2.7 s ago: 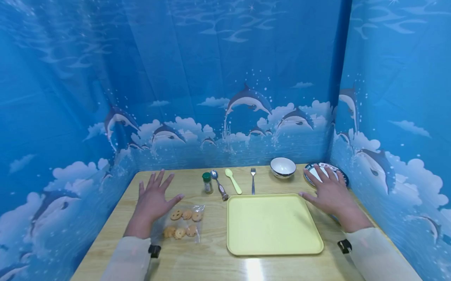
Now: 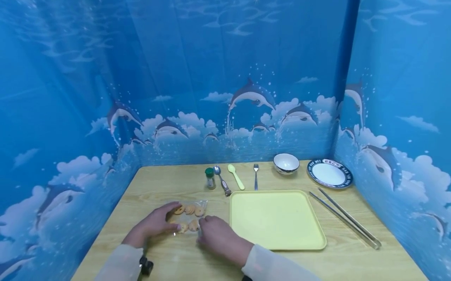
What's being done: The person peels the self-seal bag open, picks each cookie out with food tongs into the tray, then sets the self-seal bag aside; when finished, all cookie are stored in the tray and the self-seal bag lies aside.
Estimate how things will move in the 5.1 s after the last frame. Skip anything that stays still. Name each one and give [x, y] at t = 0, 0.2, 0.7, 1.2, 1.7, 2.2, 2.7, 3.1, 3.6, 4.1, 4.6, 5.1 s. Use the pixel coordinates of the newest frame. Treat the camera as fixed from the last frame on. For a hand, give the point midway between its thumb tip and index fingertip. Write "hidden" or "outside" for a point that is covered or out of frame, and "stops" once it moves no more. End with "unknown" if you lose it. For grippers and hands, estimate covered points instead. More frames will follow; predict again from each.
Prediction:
right hand: [200, 234] [200, 234] [200, 230] [200, 233] [202, 231] [208, 231] [212, 232] [206, 227] [205, 219] [210, 219] [212, 220] [205, 213]

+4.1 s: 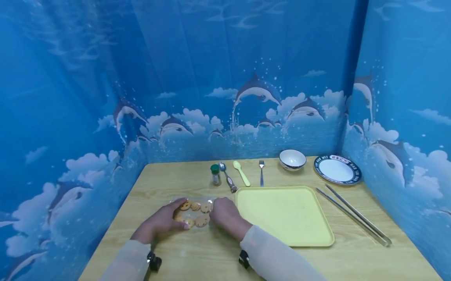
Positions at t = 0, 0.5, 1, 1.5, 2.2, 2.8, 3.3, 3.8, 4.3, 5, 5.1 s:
right hand: [216, 215] [218, 216] [211, 210] [211, 206] [220, 203] [214, 219] stops

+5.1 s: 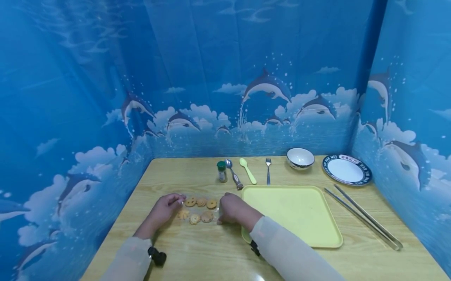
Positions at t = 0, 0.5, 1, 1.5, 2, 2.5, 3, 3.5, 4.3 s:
metal food tongs: [364, 218] [364, 218] [364, 218] [359, 211] [359, 212] [349, 203] [283, 210] [244, 209] [233, 207]
right hand: [221, 218] [226, 209] [290, 203] [353, 210] [363, 216] [351, 211] [287, 214] [249, 215] [236, 210]

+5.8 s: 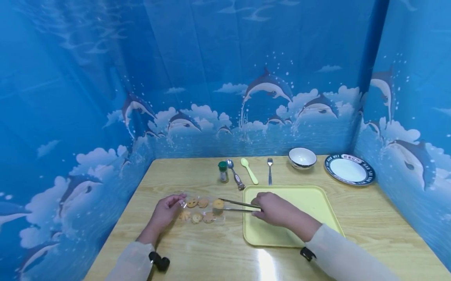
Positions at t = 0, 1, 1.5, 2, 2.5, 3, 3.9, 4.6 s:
metal food tongs: [249, 207] [287, 208] [287, 208] [275, 207] [249, 210] [237, 207] [233, 206] [262, 209]
round golden cookie: [218, 205] [258, 200] stops
swirled golden cookie: [203, 203] [203, 203] [203, 203] [203, 203] [203, 203] [203, 203] [203, 203] [231, 202]
right hand: [252, 211] [292, 212] [292, 213] [282, 214] [254, 214] [239, 212] [235, 212] [267, 213]

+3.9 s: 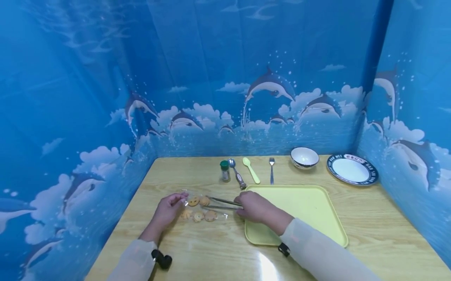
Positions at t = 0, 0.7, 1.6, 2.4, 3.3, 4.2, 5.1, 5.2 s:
metal food tongs: [235, 205] [264, 209] [314, 213] [314, 214] [257, 208] [226, 203] stops
swirled golden cookie: [204, 201] [233, 201] [280, 200] [280, 201] hidden [280, 201] stops
right hand: [236, 211] [269, 212] [319, 218] [319, 220] [262, 211] [227, 207] stops

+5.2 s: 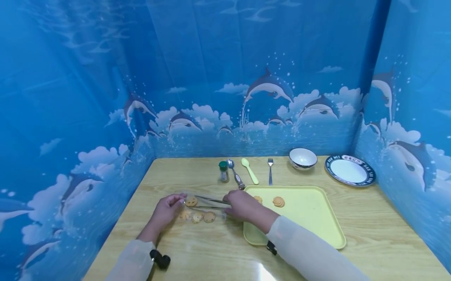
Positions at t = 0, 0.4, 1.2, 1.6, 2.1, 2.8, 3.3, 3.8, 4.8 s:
metal food tongs: [222, 205] [235, 208] [241, 209] [260, 209] [312, 213] [336, 218] [336, 218] [336, 217] [255, 210]
chocolate chip cookie: [191, 201] [203, 206] [211, 204] [228, 202] [279, 198] [303, 199] stops
right hand: [224, 208] [236, 211] [243, 212] [264, 213] [317, 219] [343, 224] [343, 225] [342, 223] [260, 214]

